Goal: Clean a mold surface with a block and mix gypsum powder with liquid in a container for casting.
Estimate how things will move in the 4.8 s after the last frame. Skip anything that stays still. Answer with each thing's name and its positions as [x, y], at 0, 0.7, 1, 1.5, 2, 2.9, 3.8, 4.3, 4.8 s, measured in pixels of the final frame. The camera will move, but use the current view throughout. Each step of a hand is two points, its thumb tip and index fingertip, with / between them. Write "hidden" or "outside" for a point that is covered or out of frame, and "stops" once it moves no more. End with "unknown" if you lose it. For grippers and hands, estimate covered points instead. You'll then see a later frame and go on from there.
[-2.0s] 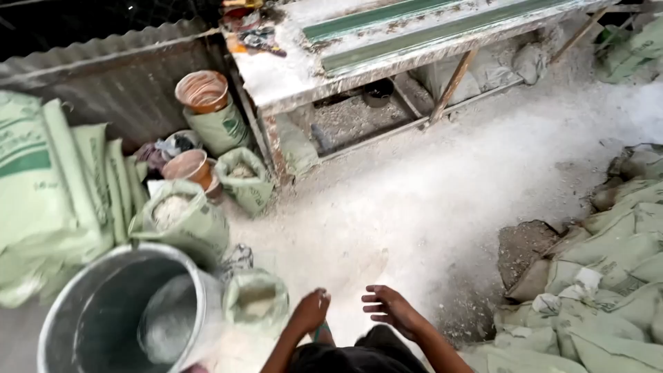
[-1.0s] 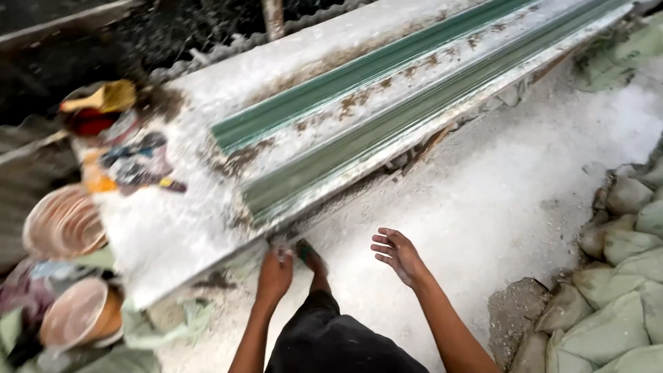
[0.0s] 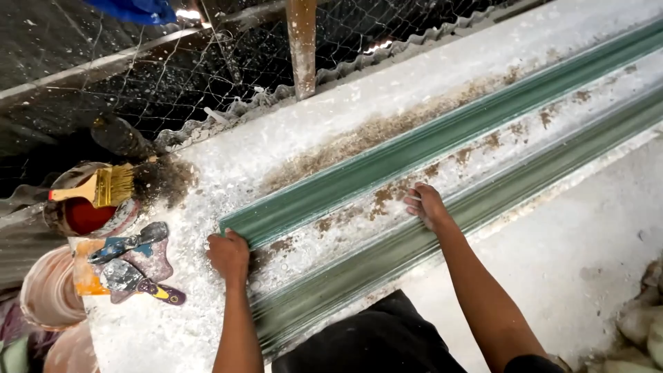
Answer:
long dark green cornice mold: [451, 127] [430, 121] [405, 118] [496, 66] [493, 62] [422, 69] [453, 53] stops
long olive green cornice mold: [487, 202] [487, 202] [487, 202] [487, 202] [487, 202] hidden [481, 197] [492, 185] [495, 163]
left hand: [229, 232]/[220, 239] [205, 193]/[197, 212] [314, 158]/[305, 154] [298, 162]/[293, 157] [283, 151]/[271, 147] [277, 138]/[263, 131] [256, 306]/[235, 309] [216, 339]/[208, 339] [171, 291]/[152, 282]
right hand: [418, 186]/[415, 184] [431, 119]/[437, 124] [416, 105]/[412, 117] [487, 63]/[508, 72] [478, 60]/[495, 66] [442, 68]/[464, 65] [485, 215]/[496, 200] [484, 198]/[491, 198] [475, 169]/[488, 174]

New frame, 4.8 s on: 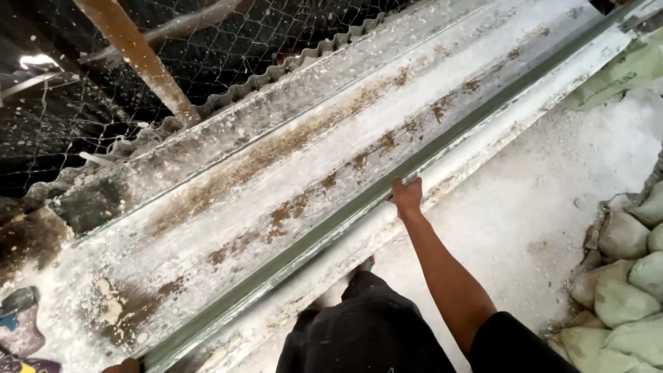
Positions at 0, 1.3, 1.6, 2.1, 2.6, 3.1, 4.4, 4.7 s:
long olive green cornice mold: [399, 176] [390, 85] [367, 72] [348, 88] [326, 99] [292, 96] stops
left hand: [71, 343]/[56, 333] [275, 136]/[276, 136] [264, 127]/[259, 124] [254, 116]/[249, 100] [262, 128]/[250, 113] [246, 194]/[226, 179] outside outside
right hand: [392, 177]/[410, 179] [442, 57]/[458, 57] [416, 39]/[431, 36] [402, 35]/[421, 39] [395, 42]/[414, 37] [336, 108]/[334, 87] [73, 352]/[42, 342] [77, 344]/[52, 333]

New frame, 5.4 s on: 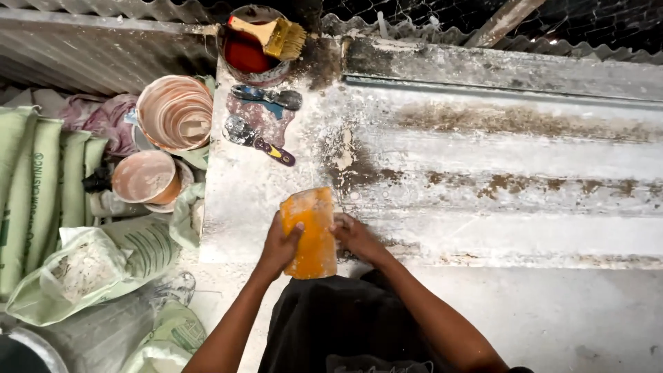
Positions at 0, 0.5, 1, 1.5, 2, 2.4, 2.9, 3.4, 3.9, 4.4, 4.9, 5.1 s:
orange plastic scraper: [310, 233] [304, 216] [293, 221] [299, 210] [288, 181] [310, 151] [331, 124] [375, 159] [431, 183] [438, 245] [447, 244] [470, 229]
left hand: [302, 223]/[294, 211] [302, 208]/[292, 196] [291, 209]/[286, 196] [312, 199]/[309, 180] [294, 171]/[286, 155] [318, 140]/[311, 123] [340, 117]/[334, 97] [381, 150]/[370, 126] [431, 175]/[427, 155] [430, 232]/[419, 213] [437, 221]/[426, 205] [459, 221]/[447, 201]
right hand: [333, 224]/[335, 216] [411, 228]/[413, 213] [417, 224]/[418, 208] [414, 223]/[422, 206] [416, 224]/[422, 206] [417, 224]/[424, 206] [414, 220]/[423, 202] [416, 229]/[424, 211] [441, 225]/[454, 207] [491, 256]/[509, 244] [503, 271]/[481, 264] [512, 261]/[485, 255]

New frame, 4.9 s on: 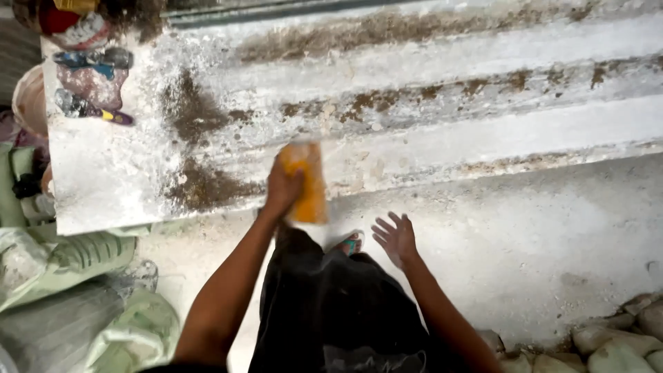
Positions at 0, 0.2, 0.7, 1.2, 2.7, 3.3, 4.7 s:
orange plastic scraper: [305, 183] [324, 163] [380, 131] [330, 117] [447, 94] [424, 70] [422, 174]
left hand: [299, 163]/[290, 150] [320, 158]/[310, 141] [375, 122]/[359, 108] [333, 98]/[320, 88] [447, 77]/[440, 61] [431, 54]/[422, 38] [428, 191]/[443, 190]
right hand: [406, 206]/[394, 205] [409, 193]/[392, 194] [427, 181]/[415, 190] [414, 151]/[435, 136] [459, 128]/[475, 112] [518, 118]/[537, 95] [553, 166]/[554, 155]

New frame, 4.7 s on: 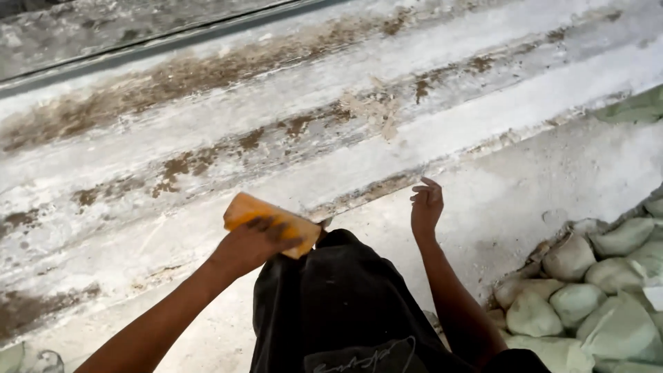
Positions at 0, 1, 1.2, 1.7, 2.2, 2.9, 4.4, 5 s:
orange plastic scraper: [272, 224] [425, 145] [428, 165] [392, 118] [337, 119] [248, 105] [408, 84] [456, 123]
left hand: [280, 243]/[299, 238] [436, 159]/[426, 162] [432, 173]/[433, 167] [389, 105]/[369, 89] [339, 101]/[320, 85] [247, 89]/[233, 69] [411, 72]/[400, 54] [461, 112]/[435, 97]
right hand: [423, 191]/[424, 179] [504, 167]/[499, 160] [497, 144]/[497, 132] [472, 132]/[480, 113] [496, 115]/[509, 95] [508, 112]/[512, 97] [580, 92]/[580, 70] [582, 90]/[577, 72]

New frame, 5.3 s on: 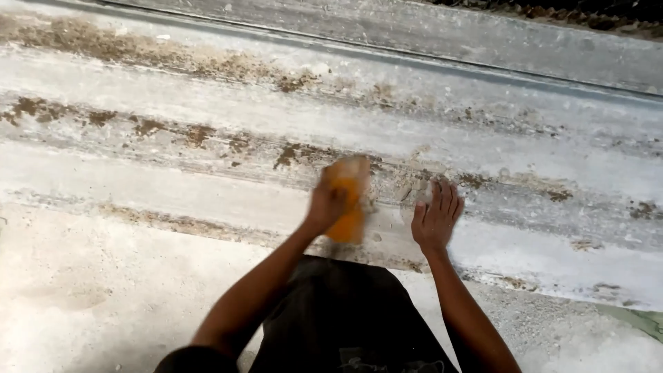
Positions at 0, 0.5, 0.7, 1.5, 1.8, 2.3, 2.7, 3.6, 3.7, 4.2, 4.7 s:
orange plastic scraper: [348, 199] [274, 176] [352, 168] [412, 164] [375, 177] [415, 204] [403, 218] [461, 206] [456, 209] [466, 225] [474, 244]
left hand: [347, 187]/[333, 164] [280, 168]/[266, 145] [353, 155]/[344, 133] [416, 157]/[416, 136] [384, 162]/[380, 142] [395, 215]/[410, 209] [396, 226]/[403, 233] [460, 215]/[461, 218] [452, 217]/[454, 220] [467, 231]/[467, 234] [474, 253]/[472, 254]
right hand: [421, 200]/[434, 181] [438, 226]/[447, 208] [427, 224]/[440, 208] [418, 230]/[440, 215] [421, 238]/[444, 225] [441, 237]/[461, 225] [476, 275]/[462, 266] [424, 265]/[417, 257] [430, 265]/[422, 257] [460, 267]/[440, 253] [440, 256]/[425, 244]

